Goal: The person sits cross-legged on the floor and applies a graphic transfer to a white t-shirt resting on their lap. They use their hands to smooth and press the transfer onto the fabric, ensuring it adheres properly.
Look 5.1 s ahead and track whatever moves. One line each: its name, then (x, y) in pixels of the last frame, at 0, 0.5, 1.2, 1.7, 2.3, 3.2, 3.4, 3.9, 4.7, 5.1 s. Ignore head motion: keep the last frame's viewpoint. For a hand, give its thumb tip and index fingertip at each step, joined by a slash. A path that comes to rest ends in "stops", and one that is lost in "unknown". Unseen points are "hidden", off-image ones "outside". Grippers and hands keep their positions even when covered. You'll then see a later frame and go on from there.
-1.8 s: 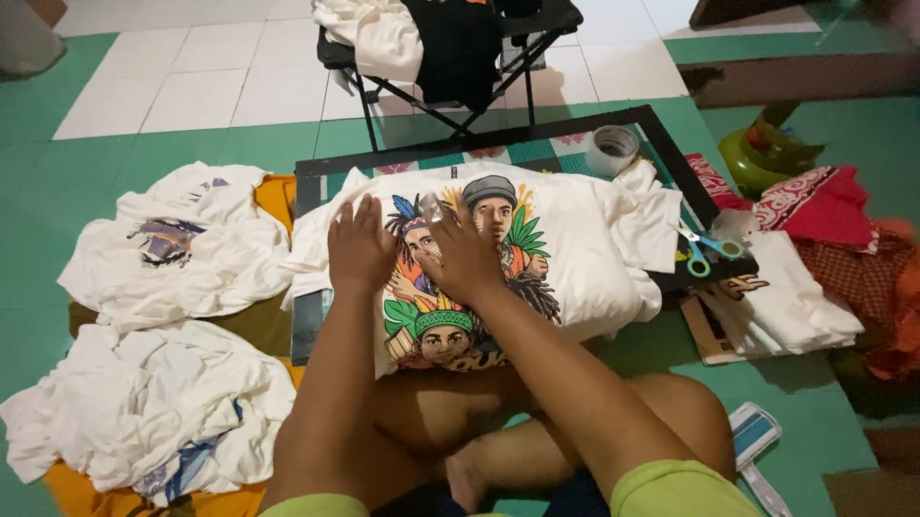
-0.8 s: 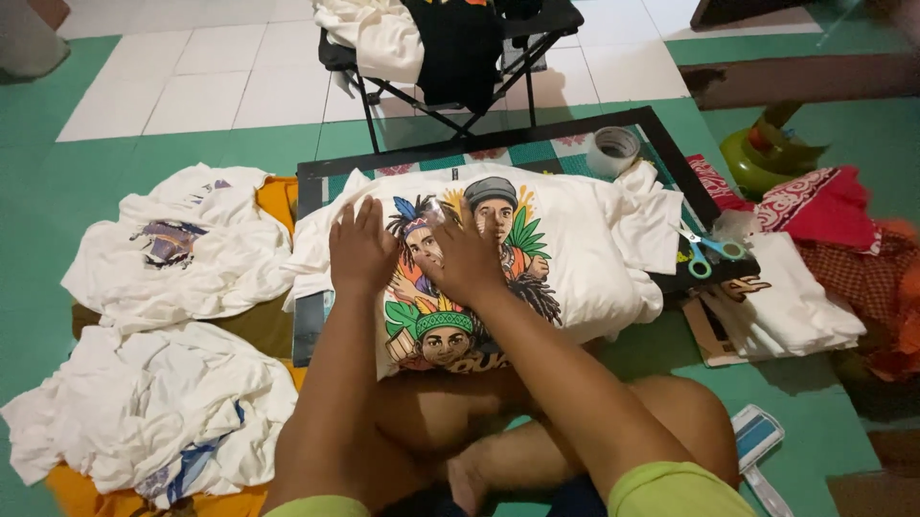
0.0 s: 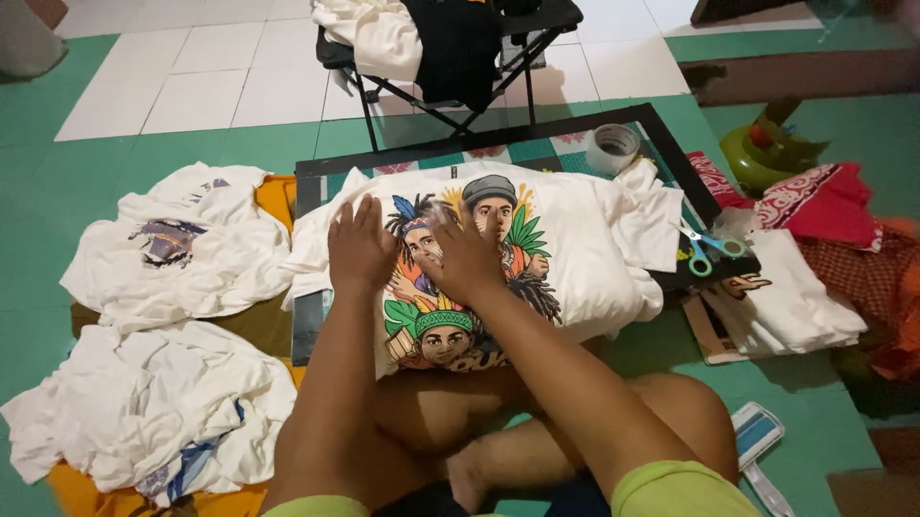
small piece of clear tape: (438, 214) (438, 212) (438, 208) (442, 212) (444, 210) (451, 200) (449, 203) (466, 192) (484, 189) (488, 187)
left hand: (385, 232)/(377, 203) (383, 233)/(377, 205) (385, 232)/(376, 204) (384, 233)/(376, 204) (385, 232)/(376, 204) (385, 233)/(376, 205) (383, 233)/(376, 204) (371, 218)/(363, 198) (440, 230)/(431, 197) (420, 216)/(393, 194)
right hand: (414, 257)/(431, 221) (414, 255)/(430, 218) (415, 249)/(432, 208) (419, 247)/(440, 214) (422, 245)/(442, 216) (426, 240)/(443, 200) (426, 239)/(443, 207) (440, 248)/(460, 195) (469, 240)/(476, 185) (475, 233)/(482, 184)

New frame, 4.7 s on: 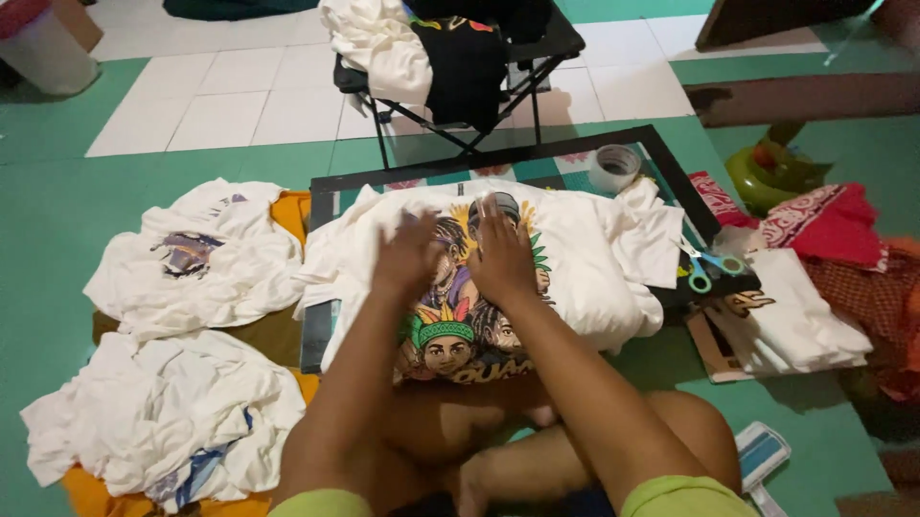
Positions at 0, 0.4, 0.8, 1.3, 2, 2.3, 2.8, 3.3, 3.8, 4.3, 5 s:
small piece of clear tape: (487, 205) (491, 203) (491, 201) (482, 191) (455, 221) (459, 193) (461, 198) (461, 194) (458, 212) (471, 225) (471, 210)
left hand: (445, 244)/(437, 212) (426, 230)/(400, 209) (434, 215)/(406, 191) (455, 252)/(442, 222) (450, 256)/(438, 222) (448, 260)/(437, 223) (449, 258)/(437, 224) (448, 260)/(437, 223) (454, 261)/(441, 230) (408, 252)/(421, 231) (410, 242)/(422, 219)
right hand: (473, 254)/(480, 202) (479, 248)/(486, 201) (477, 246)/(487, 201) (471, 249)/(475, 195) (445, 256)/(455, 220) (442, 255)/(454, 193) (443, 253)/(455, 204) (443, 253)/(456, 205) (451, 261)/(453, 217) (490, 272)/(461, 231) (497, 261)/(464, 219)

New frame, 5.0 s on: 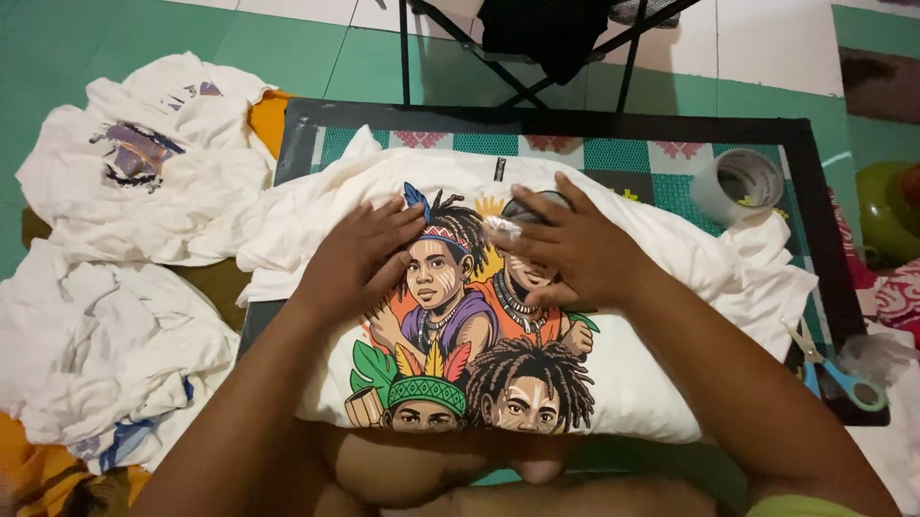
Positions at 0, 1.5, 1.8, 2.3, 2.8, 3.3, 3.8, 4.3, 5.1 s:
small piece of clear tape: (500, 228) (504, 235) (506, 222) (503, 234) (507, 229) (540, 143) (558, 157) (511, 234) (526, 228)
right hand: (522, 313)/(487, 237) (522, 319)/(492, 244) (527, 324)/(496, 238) (523, 319)/(491, 243) (521, 303)/(492, 241) (541, 210)/(537, 135) (563, 214)/(558, 153) (517, 304)/(496, 238) (524, 305)/(508, 230)

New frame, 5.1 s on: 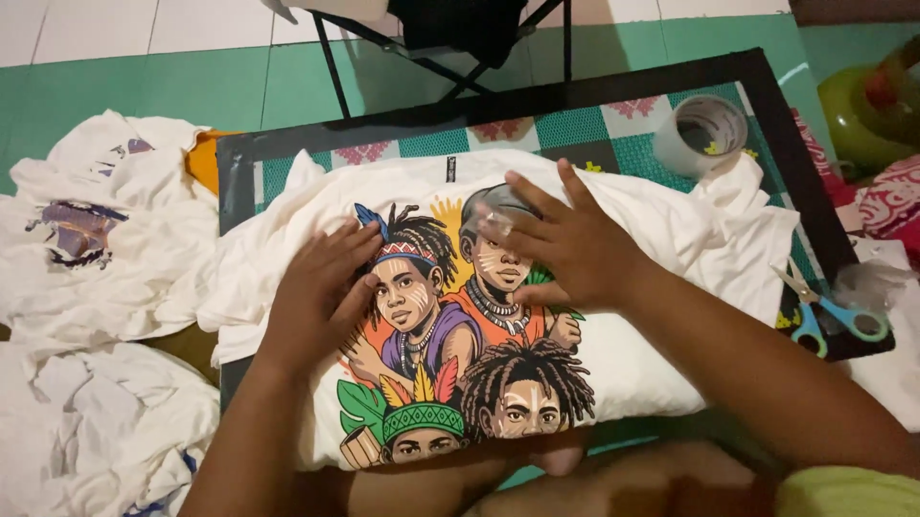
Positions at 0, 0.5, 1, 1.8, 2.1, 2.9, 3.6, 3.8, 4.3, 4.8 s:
small piece of clear tape: (496, 224) (503, 222) (501, 223) (511, 212) (512, 220) (517, 222) (526, 206) (527, 204) (495, 176) (488, 181)
right hand: (508, 306)/(478, 229) (515, 306)/(488, 228) (518, 313)/(486, 231) (527, 313)/(497, 223) (526, 310)/(501, 232) (535, 311)/(500, 233) (552, 305)/(517, 217) (552, 299)/(517, 215) (523, 262)/(503, 181) (459, 243)/(483, 203)

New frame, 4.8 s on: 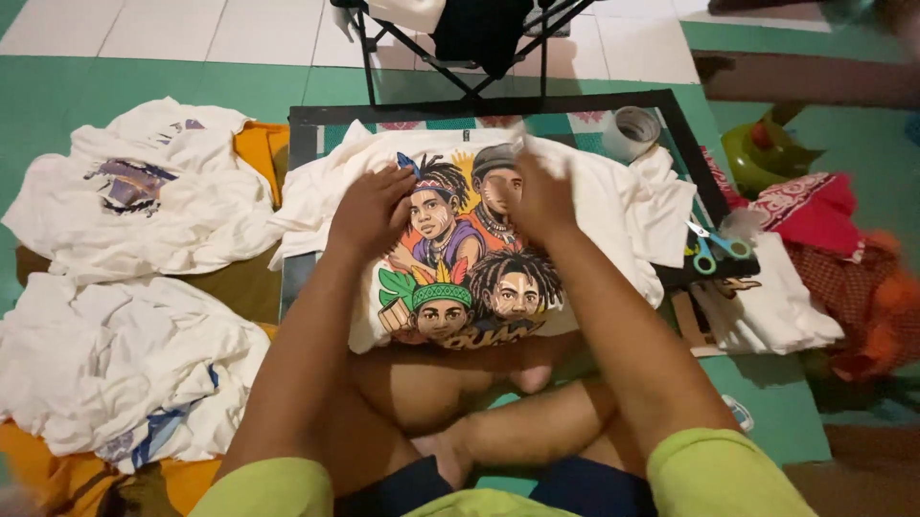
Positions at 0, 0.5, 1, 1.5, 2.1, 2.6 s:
small piece of clear tape: (517, 138) (546, 137) (551, 143) (414, 188) (414, 193) (414, 173)
left hand: (410, 199)/(417, 178) (370, 187)/(368, 159) (394, 190)/(397, 169) (392, 186)/(394, 161) stops
right hand: (491, 181)/(510, 159) (516, 191)/(542, 140) (524, 187)/(543, 145) (392, 236)/(408, 198) (392, 237)/(411, 198) (397, 234)/(407, 176)

